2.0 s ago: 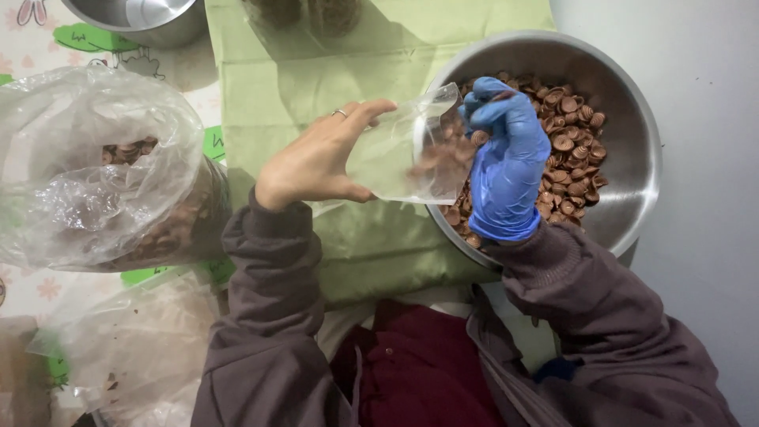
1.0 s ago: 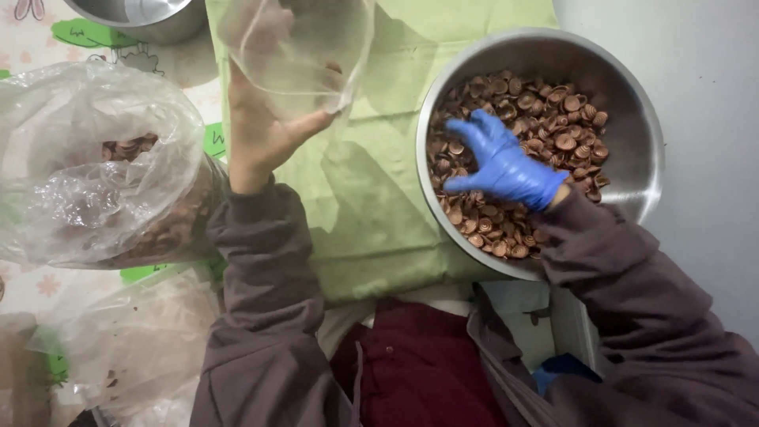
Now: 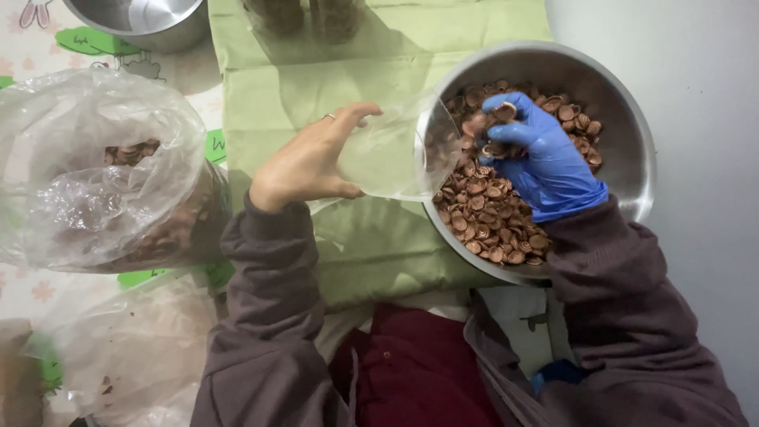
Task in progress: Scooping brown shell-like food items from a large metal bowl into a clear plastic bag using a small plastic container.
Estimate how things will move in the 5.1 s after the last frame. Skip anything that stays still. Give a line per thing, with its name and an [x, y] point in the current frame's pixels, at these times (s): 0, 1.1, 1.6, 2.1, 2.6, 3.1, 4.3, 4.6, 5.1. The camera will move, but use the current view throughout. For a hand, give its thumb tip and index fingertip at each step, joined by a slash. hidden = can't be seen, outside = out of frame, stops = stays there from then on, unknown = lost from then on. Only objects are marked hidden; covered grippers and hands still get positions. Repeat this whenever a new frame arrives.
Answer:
right hand: [484, 132]/[484, 103] [469, 115]/[461, 90] [458, 218]/[468, 167] [456, 201]/[461, 175] [485, 121]/[495, 100] [436, 120]/[448, 104] [450, 215]/[429, 165] [459, 198]/[441, 180] [482, 124]/[490, 106]

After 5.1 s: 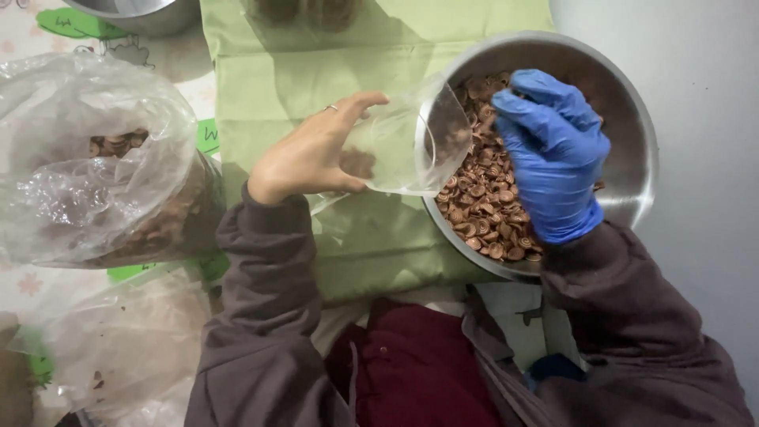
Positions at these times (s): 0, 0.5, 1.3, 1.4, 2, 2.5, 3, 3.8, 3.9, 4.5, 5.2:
handful of brown shell snacks: hidden hidden hidden hidden [487, 155] [508, 144] [533, 116] [495, 104] [490, 106] [474, 128] hidden
right hand: [488, 115]/[499, 97] [447, 143]/[449, 122] [460, 194]/[471, 158] [459, 199]/[467, 157] [467, 177]/[462, 150] [496, 132]/[489, 117] [568, 76]/[545, 91] [539, 54]/[497, 64] [537, 57]/[495, 65] [506, 76]/[474, 105] [472, 141]/[464, 110]

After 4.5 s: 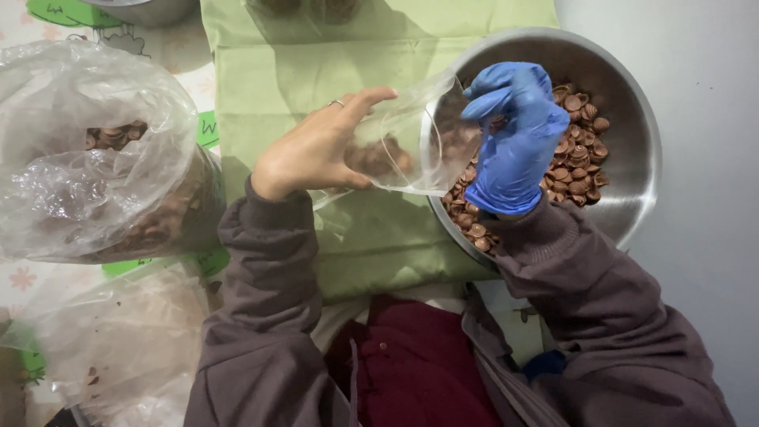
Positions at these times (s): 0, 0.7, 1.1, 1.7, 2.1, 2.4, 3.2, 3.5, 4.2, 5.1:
right hand: [514, 72]/[481, 101] [475, 138]/[468, 106] [458, 193]/[451, 140] [468, 164]/[468, 146] [497, 158]/[490, 137] [454, 157]/[443, 133] [480, 99]/[474, 87] [445, 195]/[437, 145] [452, 169]/[448, 151] [451, 126]/[454, 79]

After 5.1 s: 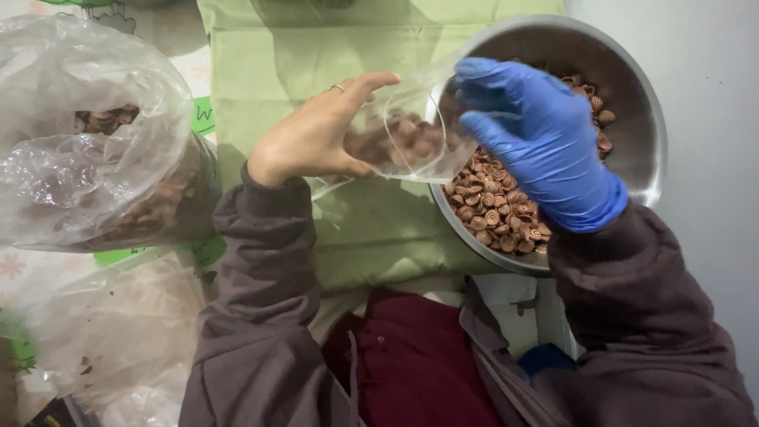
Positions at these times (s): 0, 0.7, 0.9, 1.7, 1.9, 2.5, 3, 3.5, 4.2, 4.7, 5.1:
handful of brown shell snacks: hidden hidden hidden [483, 140] [504, 134] [541, 119] [543, 104] [516, 89] [513, 99] [471, 113] hidden
right hand: [462, 114]/[468, 64] [474, 165]/[486, 148] [462, 177]/[471, 135] [466, 164]/[457, 145] [491, 135]/[479, 117] [570, 74]/[538, 80] [574, 54]/[550, 64] [572, 42]/[536, 48] [555, 47]/[513, 70] [537, 66]/[502, 52] [546, 91]/[492, 64]

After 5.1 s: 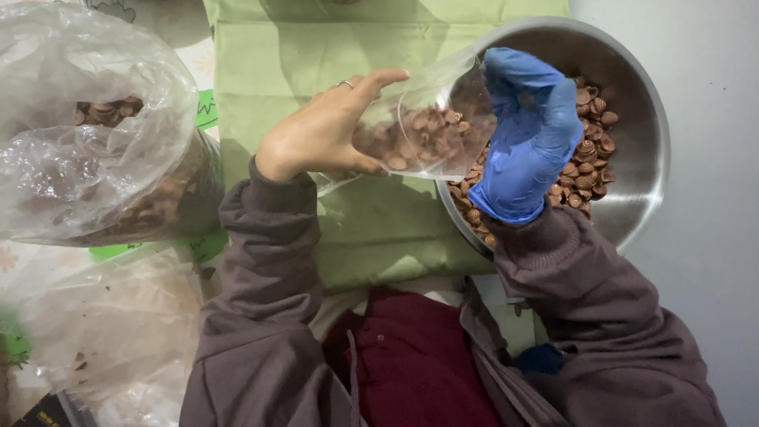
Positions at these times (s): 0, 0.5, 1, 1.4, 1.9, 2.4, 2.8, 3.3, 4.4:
handful of brown shell snacks: hidden hidden hidden hidden [520, 126] [563, 102] [528, 85] [522, 90] hidden
right hand: [560, 94]/[505, 64] [553, 127]/[497, 57] [443, 190]/[448, 119] [435, 173]/[453, 129] [548, 73]/[511, 97] [603, 55]/[582, 66] [599, 31]/[556, 44] [574, 43]/[526, 54] [567, 97]/[503, 18]

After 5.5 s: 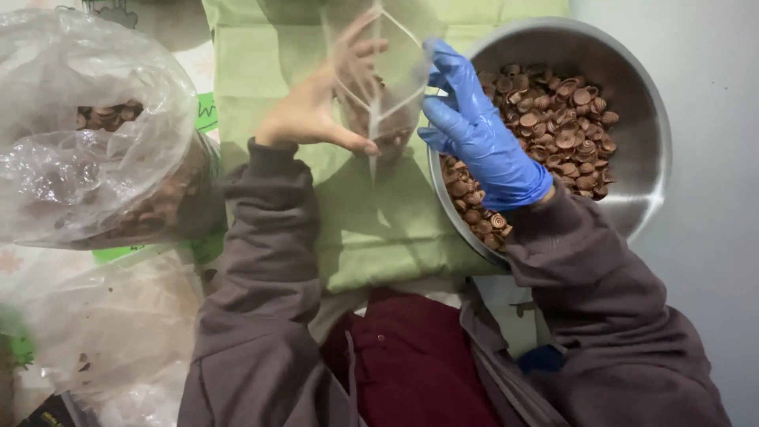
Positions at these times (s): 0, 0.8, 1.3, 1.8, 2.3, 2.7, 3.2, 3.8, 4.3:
small clear plastic bag: [379, 81] [397, 99] [411, 109] [409, 111] [414, 116] stops
left hand: [378, 155]/[372, 14] [358, 147]/[387, 56] [374, 168]/[403, 50] [371, 166]/[401, 50] [381, 168]/[407, 65] [381, 179]/[409, 60] stops
right hand: [422, 99]/[426, 41] [540, 149]/[547, 116] [537, 165]/[556, 111] [486, 187]/[484, 157] [515, 145]/[514, 129] [461, 123]/[467, 95] [441, 123]/[435, 98] [504, 96]/[515, 48] [478, 141]/[467, 128]

